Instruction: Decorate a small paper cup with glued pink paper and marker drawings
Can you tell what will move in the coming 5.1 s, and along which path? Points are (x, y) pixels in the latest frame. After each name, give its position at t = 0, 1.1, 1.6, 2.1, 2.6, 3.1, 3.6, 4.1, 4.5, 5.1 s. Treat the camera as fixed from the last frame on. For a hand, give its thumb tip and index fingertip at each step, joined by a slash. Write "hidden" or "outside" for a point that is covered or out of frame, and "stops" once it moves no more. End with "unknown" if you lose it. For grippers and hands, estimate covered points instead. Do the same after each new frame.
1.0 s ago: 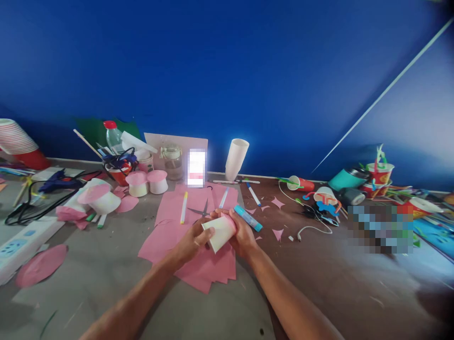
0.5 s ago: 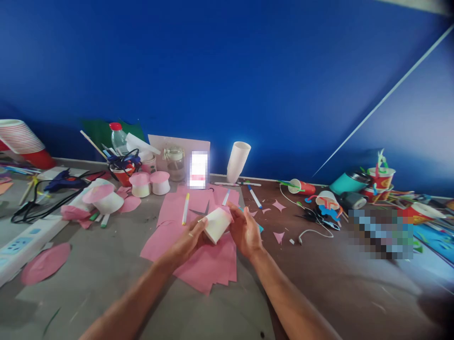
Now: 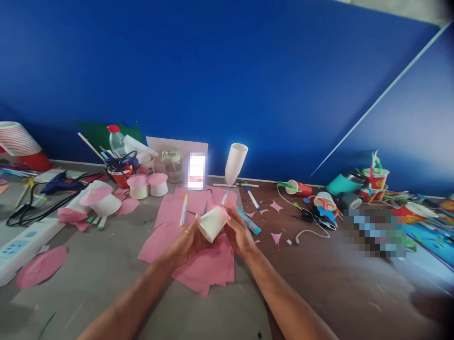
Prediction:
white paper cup with pink paper top: (214, 223) (216, 223) (207, 217) (215, 222) (215, 225) (213, 225) (187, 207) (166, 201) (210, 223) (215, 229)
left hand: (201, 213)/(218, 221) (205, 216)/(218, 222) (195, 208)/(215, 216) (204, 216)/(224, 227) (207, 222)/(222, 224) (205, 225)/(219, 223) (189, 214)/(180, 201) (170, 209)/(160, 197) (199, 232)/(203, 210) (203, 234)/(212, 215)
right hand: (227, 216)/(225, 201) (227, 214)/(225, 199) (224, 217)/(226, 201) (227, 218)/(227, 201) (226, 217)/(222, 202) (227, 216)/(225, 200) (204, 238)/(206, 218) (205, 241)/(199, 227) (219, 232)/(226, 208) (217, 231)/(218, 212)

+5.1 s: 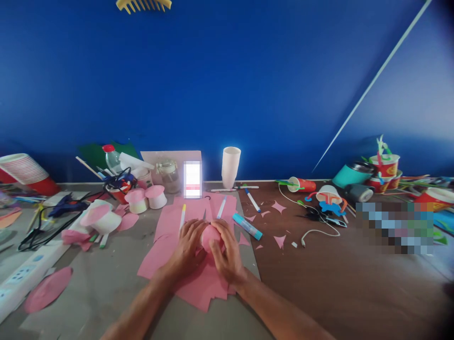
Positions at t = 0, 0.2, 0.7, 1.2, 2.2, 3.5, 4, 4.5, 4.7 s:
white paper cup with pink paper top: (211, 239) (211, 238) (210, 241) (211, 241) (210, 241) (177, 216) (187, 223) (197, 229) (201, 232)
left hand: (201, 244)/(208, 224) (202, 247)/(207, 224) (202, 249)/(208, 226) (199, 250)/(209, 226) (204, 250)/(205, 226) (187, 222)/(183, 220) unknown
right hand: (212, 241)/(212, 221) (213, 244)/(214, 221) (209, 248)/(206, 228) (212, 240)/(209, 224) (207, 245)/(205, 225) (212, 235)/(210, 227) (232, 221)/(229, 213) (219, 230)/(215, 216) (218, 227)/(216, 214)

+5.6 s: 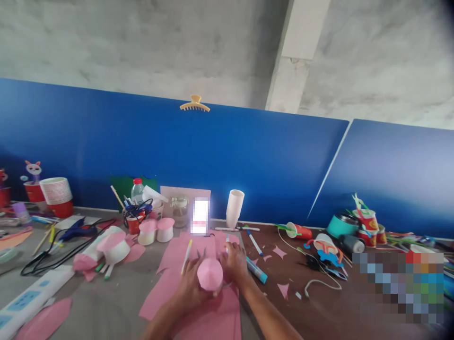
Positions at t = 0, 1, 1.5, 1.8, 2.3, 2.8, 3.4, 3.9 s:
white marker with blue end: (228, 245) (234, 251) (227, 263) (235, 271) (237, 277) (240, 279) (240, 280) (296, 253)
left hand: (215, 292)/(209, 261) (185, 250)/(190, 251) (208, 270)/(211, 267) (209, 276)/(213, 275) (209, 274)/(210, 281) (210, 278)/(211, 283) (213, 277)/(214, 280) (176, 243)/(184, 241)
right hand: (223, 252)/(222, 250) (243, 246)/(243, 249) (233, 258)/(226, 260) (224, 270)/(218, 273) (227, 276)/(223, 280) (229, 279)/(222, 285) (224, 280)/(218, 284) (292, 248)/(285, 242)

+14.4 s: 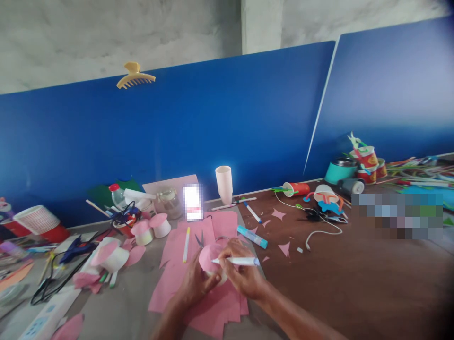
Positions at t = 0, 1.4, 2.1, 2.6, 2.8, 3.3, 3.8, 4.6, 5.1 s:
white marker with blue end: (238, 261) (240, 257) (240, 257) (244, 251) (241, 249) (235, 250) (233, 249) (241, 248) (233, 268)
right hand: (223, 256)/(223, 268) (226, 251)/(225, 264) (226, 251)/(225, 263) (231, 243)/(222, 243) (230, 239)/(223, 234) (224, 248)/(221, 234) (220, 252)/(221, 234) (230, 242)/(228, 230) (223, 262)/(212, 254)

